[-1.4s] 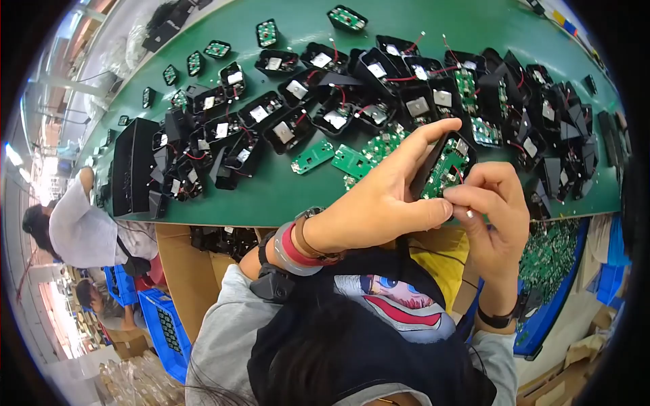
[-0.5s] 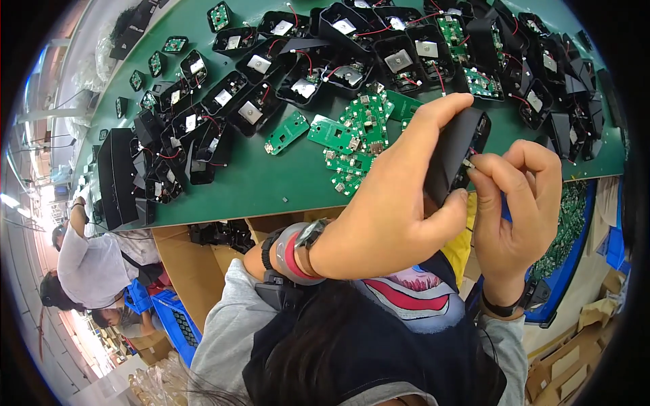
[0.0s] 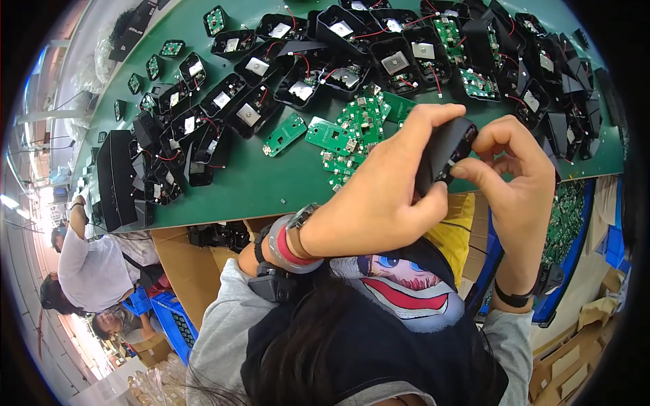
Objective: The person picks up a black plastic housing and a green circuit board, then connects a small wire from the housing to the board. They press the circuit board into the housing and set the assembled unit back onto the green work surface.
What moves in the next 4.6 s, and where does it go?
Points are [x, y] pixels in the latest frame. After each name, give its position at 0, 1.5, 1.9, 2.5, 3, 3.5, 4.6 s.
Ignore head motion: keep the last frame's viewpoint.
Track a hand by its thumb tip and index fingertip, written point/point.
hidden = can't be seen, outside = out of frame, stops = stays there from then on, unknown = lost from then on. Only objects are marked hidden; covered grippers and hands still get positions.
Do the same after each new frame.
black housing with green circuit board: [447, 154] [449, 165] [451, 176] [446, 164] [448, 174] [447, 174] [434, 180]
left hand: [438, 189]/[456, 107] [448, 194]/[452, 122] [447, 190]/[461, 137] [441, 184]/[450, 130] [448, 195]/[457, 131] [449, 192]/[459, 139] [431, 198]/[449, 152]
right hand: [464, 167]/[481, 152] [462, 179]/[463, 166] [464, 178]/[484, 166] [454, 189]/[458, 172] [461, 183]/[470, 173] [459, 191]/[465, 183] [454, 192]/[460, 176]

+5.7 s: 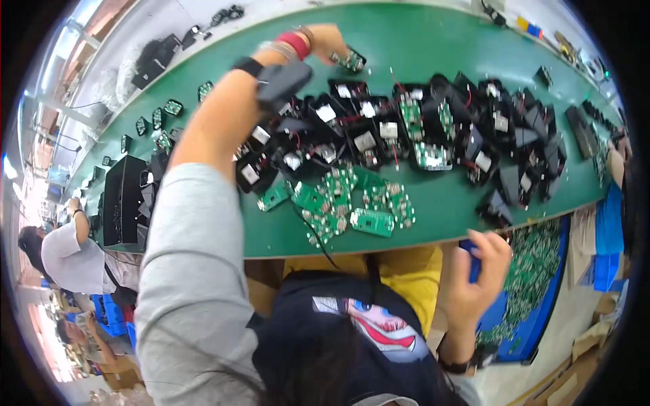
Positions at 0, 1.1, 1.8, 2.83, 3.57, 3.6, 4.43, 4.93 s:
black housing with green circuit board: [348, 60] [324, 72] hidden hidden hidden hidden hidden hidden
black plastic housing with wire: [495, 209] [389, 194] [370, 196] [386, 233] [396, 230] [396, 230] [390, 219] [387, 218]
green circuit board: [401, 206] [401, 206] [443, 193] [406, 205] [400, 218] [400, 218] [401, 207] [397, 212]
left hand: [333, 67]/[343, 58] [370, 204]/[385, 193] [357, 202]/[366, 177] [379, 233]/[401, 197] [388, 228]/[404, 197] [390, 229]/[405, 200] [393, 226]/[402, 182] [395, 236]/[406, 175]
right hand: [464, 250]/[473, 235] [406, 202]/[407, 167] [436, 199]/[442, 181] [402, 213]/[415, 172] [404, 215]/[406, 198] [400, 216]/[402, 205] [412, 217]/[414, 216] [416, 223]/[417, 212]

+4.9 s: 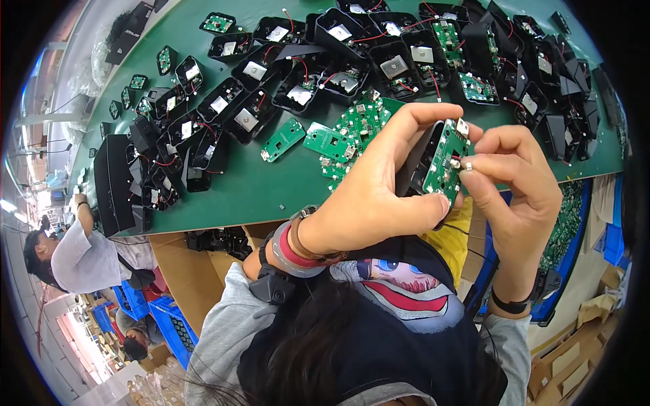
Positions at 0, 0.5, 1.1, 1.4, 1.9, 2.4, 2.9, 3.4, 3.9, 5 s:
black plastic housing with wire: [421, 164] [417, 173] [435, 183] [419, 176] [428, 185] [413, 173] [423, 178] [417, 170] [421, 176] [422, 189]
green circuit board: [447, 162] [440, 169] [448, 176] [443, 175] [448, 175] [439, 169] [445, 171] [437, 164] [443, 172] [442, 177]
left hand: [455, 200]/[457, 113] [453, 207]/[450, 126] [441, 202]/[462, 126] [439, 210]/[458, 131] [438, 213]/[456, 139] [442, 207]/[448, 124] [442, 208]/[453, 120] [438, 207]/[453, 112] [449, 220]/[454, 118] [441, 200]/[453, 132]
right hand: [470, 178]/[473, 163] [466, 169]/[468, 166] [464, 179]/[463, 169] [470, 186]/[474, 183] [467, 186]/[469, 180] [464, 178]/[463, 168] [462, 174]/[464, 165] [458, 169]/[461, 157] [458, 177]/[459, 167] [454, 205]/[453, 186]

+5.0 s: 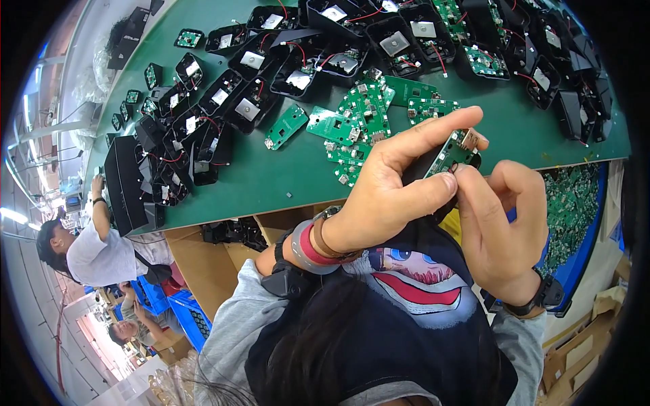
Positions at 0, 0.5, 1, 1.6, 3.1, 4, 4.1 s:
black plastic housing with wire: [432, 171] [433, 170] [431, 179] [421, 172] [414, 168] [424, 162] [422, 164]
green circuit board: [454, 157] [453, 159] [438, 178] [427, 175] [422, 171] [428, 162] [426, 164]
left hand: [453, 182]/[462, 108] [446, 180]/[447, 126] [427, 144]/[438, 127] [426, 156]/[432, 116] [428, 173]/[429, 116] stops
right hand: [467, 187]/[465, 167] [457, 173]/[461, 136] [447, 165]/[455, 142] [449, 186]/[445, 166] [440, 195]/[437, 176] [443, 180]/[443, 166] [440, 183]/[441, 169]

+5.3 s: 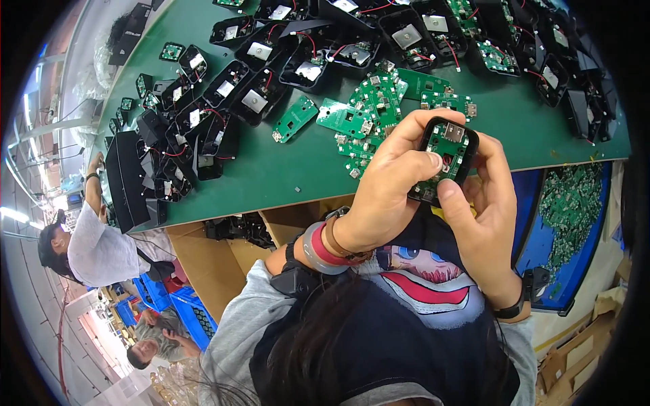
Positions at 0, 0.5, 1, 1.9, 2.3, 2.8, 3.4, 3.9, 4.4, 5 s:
black plastic housing with wire: [444, 162] [455, 146] outside outside stops
green circuit board: [444, 161] [454, 145] outside outside stops
black housing with green circuit board: [498, 58] [498, 58] [498, 58] [493, 60] [456, 129] [459, 137] [456, 131] [456, 135] [465, 144] [457, 147]
left hand: [432, 157]/[452, 115] [446, 171]/[452, 111] outside [376, 174]/[392, 148] [436, 110]/[452, 81] [458, 183]/[453, 98] [471, 185]/[446, 85] [456, 178]/[450, 93] [465, 184]/[469, 101] [458, 184]/[458, 99]
right hand: [445, 186]/[458, 138] [455, 171]/[460, 128] [449, 194]/[447, 175] [503, 79]/[497, 34] [493, 137]/[462, 77] [473, 147]/[480, 137] [484, 142]/[492, 134] [480, 146]/[489, 131] [485, 151]/[492, 142] [474, 153]/[472, 140]

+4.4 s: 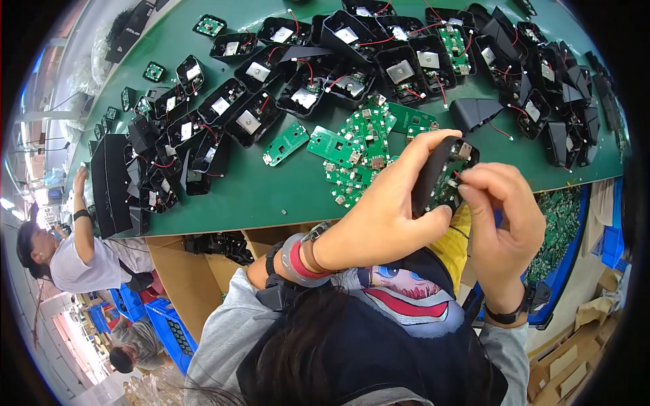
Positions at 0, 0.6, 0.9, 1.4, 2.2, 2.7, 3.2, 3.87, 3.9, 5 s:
black housing with green circuit board: [446, 178] [438, 181] [438, 180] [439, 186] [434, 195] [429, 193] [425, 172] outside outside outside
black plastic housing with wire: hidden hidden hidden hidden hidden hidden [447, 16] [447, 16] [447, 16] [433, 10]
left hand: [444, 214]/[452, 137] [437, 214]/[443, 134] [443, 203]/[452, 145] [440, 205]/[453, 147] [436, 206]/[453, 160] [427, 200]/[449, 146] [414, 191]/[437, 127] [376, 174]/[368, 92] [373, 177]/[374, 102] [310, 108]/[372, 96]
right hand: [464, 184]/[471, 176] [454, 186]/[452, 174] [454, 185]/[459, 175] [452, 202]/[454, 187] [447, 208]/[472, 164] [438, 216]/[438, 191] [426, 198]/[448, 139] outside outside [462, 28]/outside

